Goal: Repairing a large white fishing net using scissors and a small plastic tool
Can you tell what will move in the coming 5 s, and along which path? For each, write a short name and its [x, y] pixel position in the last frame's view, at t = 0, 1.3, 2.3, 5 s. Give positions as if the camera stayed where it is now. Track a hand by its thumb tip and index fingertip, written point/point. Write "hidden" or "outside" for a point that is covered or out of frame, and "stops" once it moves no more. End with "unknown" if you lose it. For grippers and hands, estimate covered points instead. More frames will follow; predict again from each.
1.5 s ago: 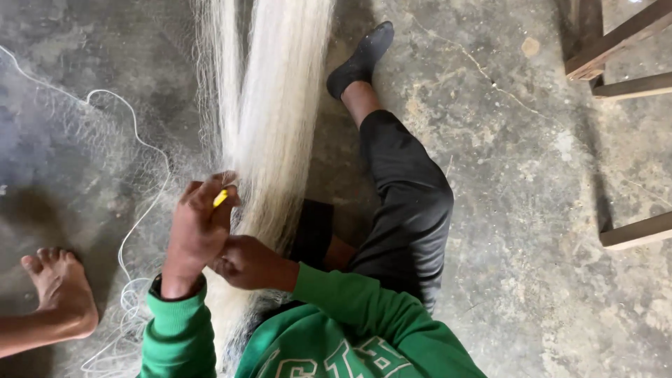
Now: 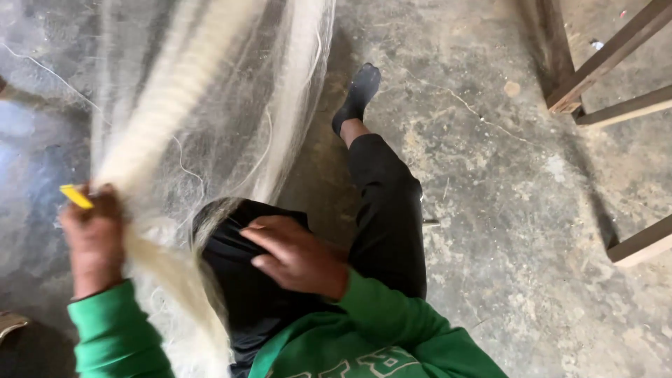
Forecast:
large white fishing net: [168, 121] [194, 85] [203, 113] [222, 91]
small yellow plastic tool: [77, 196] [105, 186] [197, 202] [385, 84]
left hand: [110, 187]/[107, 202] [121, 169]/[128, 169] [175, 176]/[179, 165] [163, 195]/[161, 193]
right hand: [259, 256]/[248, 229] [491, 194]/[490, 189] [394, 164]/[393, 156] [401, 50]/[396, 46]

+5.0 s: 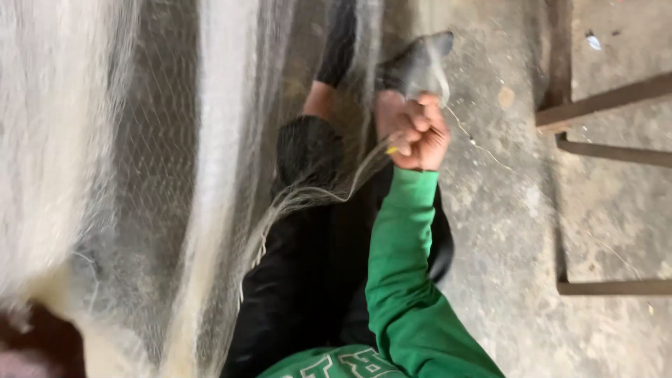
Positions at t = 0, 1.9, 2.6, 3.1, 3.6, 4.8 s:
large white fishing net: [116, 168] [282, 228] [232, 228] [231, 216] [221, 226] [228, 219]
small yellow plastic tool: [397, 149] [635, 305] [634, 303] [519, 266] [429, 238] [429, 238]
left hand: [40, 317]/[37, 316] [216, 308]/[234, 291] [488, 327]/[477, 264] [491, 357]/[493, 301] [482, 340]/[486, 305] [480, 332]/[480, 314]
right hand: [430, 106]/[424, 100] outside outside [549, 215]/[535, 198] [524, 269]/[482, 206] [478, 252]/[472, 241]

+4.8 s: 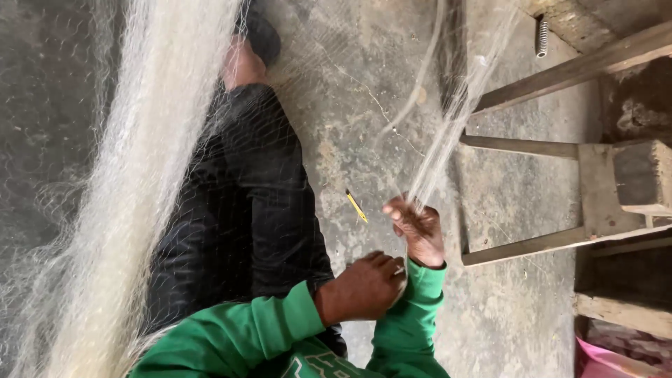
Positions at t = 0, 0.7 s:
left hand: [401, 290]/[401, 275] [385, 257]/[369, 236]
right hand: [398, 213]/[393, 206] [454, 227]/[424, 201]

